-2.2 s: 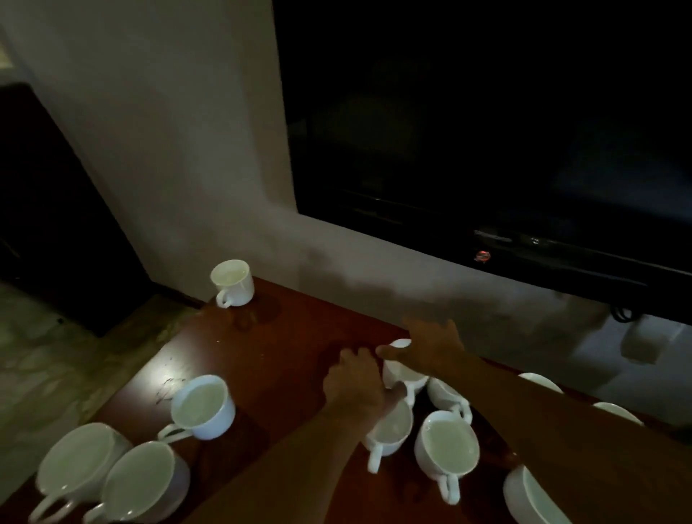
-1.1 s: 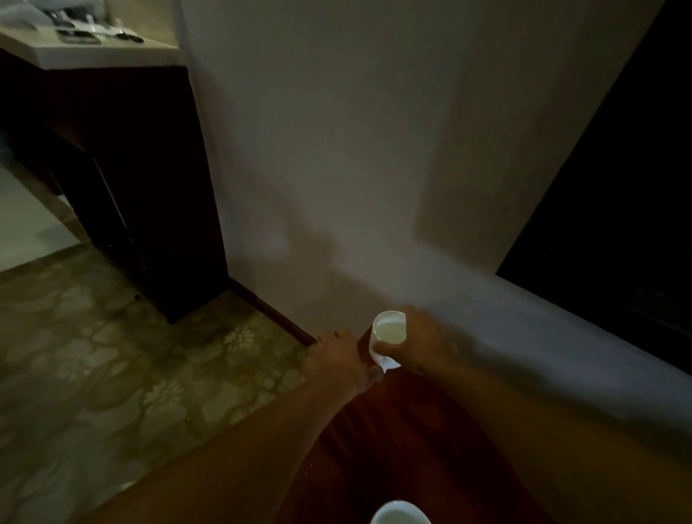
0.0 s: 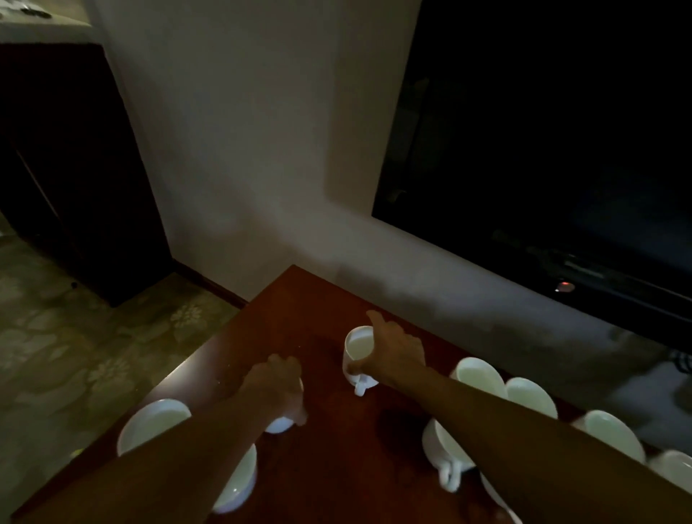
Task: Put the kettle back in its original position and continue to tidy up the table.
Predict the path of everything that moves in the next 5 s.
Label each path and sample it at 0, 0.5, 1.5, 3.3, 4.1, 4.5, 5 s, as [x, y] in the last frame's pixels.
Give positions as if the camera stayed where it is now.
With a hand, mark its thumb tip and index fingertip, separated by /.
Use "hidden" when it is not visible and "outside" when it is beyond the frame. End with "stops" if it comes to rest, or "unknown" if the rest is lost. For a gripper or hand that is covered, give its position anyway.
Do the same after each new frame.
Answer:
white mug: [361, 357] [393, 426] outside outside stops
white mug: [283, 413] [317, 429] outside outside stops
white mug: [154, 428] [154, 428] [154, 428] [163, 459] [180, 456] [322, 489] outside
white mug: [237, 479] [237, 479] [237, 479] [214, 483] [250, 479] outside outside
left hand: [306, 424]/[292, 371] [333, 423]/[325, 385] outside/[442, 484] [215, 421]/[192, 386] [228, 419]/[209, 385] [382, 451]/[348, 407] outside/[649, 516]
right hand: [346, 367]/[370, 311] [373, 435]/[392, 357] outside/[541, 513] [184, 482]/[256, 406] [212, 481]/[274, 409] outside/[416, 458] outside

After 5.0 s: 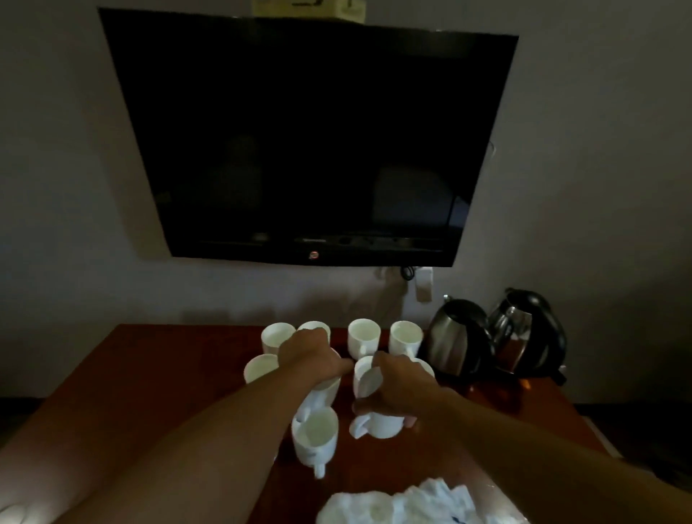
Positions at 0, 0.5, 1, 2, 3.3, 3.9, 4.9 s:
white mug: [321, 389] [394, 431] [391, 440] [384, 433] stops
white mug: [377, 404] [439, 435] [432, 439] stops
white towel: [400, 507] [400, 507] [400, 507] [398, 521] [181, 497] [206, 382] [147, 452]
left hand: [353, 355]/[323, 342] [423, 399]/[391, 384] [411, 409]/[389, 392] outside outside/[97, 491] [135, 378]/[141, 368] outside/[36, 489]
right hand: [354, 406]/[375, 363] [417, 437]/[424, 396] [414, 443]/[418, 396] outside/[433, 493] outside/[126, 481] [125, 370]/[156, 339] [13, 507]/[65, 448]

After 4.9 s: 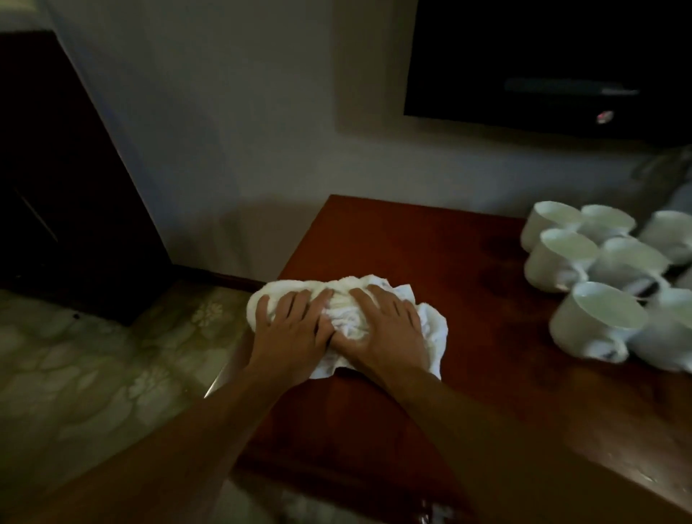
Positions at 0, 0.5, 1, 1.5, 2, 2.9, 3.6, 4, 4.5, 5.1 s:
white towel: [346, 327] [415, 421] outside outside outside outside outside outside outside outside
left hand: [329, 355]/[320, 322] [391, 430]/[376, 396] outside/[649, 466] outside outside outside outside outside outside outside
right hand: [330, 327]/[354, 286] [411, 446]/[431, 371] outside outside outside outside outside outside outside outside

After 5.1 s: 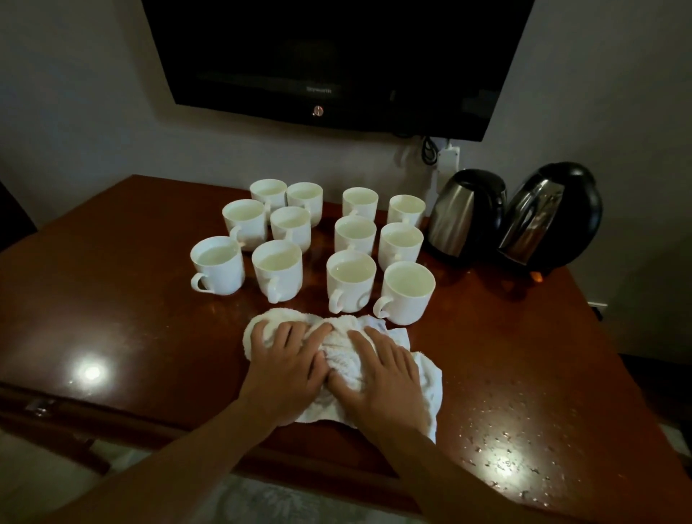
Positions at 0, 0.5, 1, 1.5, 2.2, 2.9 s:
white towel: [342, 370] [379, 376] [446, 394] [441, 396] [399, 394] [364, 422]
left hand: [319, 355]/[319, 329] [363, 375]/[356, 336] [429, 386]/[423, 352] [415, 386]/[413, 353] [370, 380]/[374, 345] [339, 315]/[339, 290]
right hand: [332, 370]/[354, 324] [377, 382]/[391, 337] [444, 400]/[457, 352] [434, 402]/[451, 359] [388, 395]/[406, 350] [377, 386]/[397, 309]

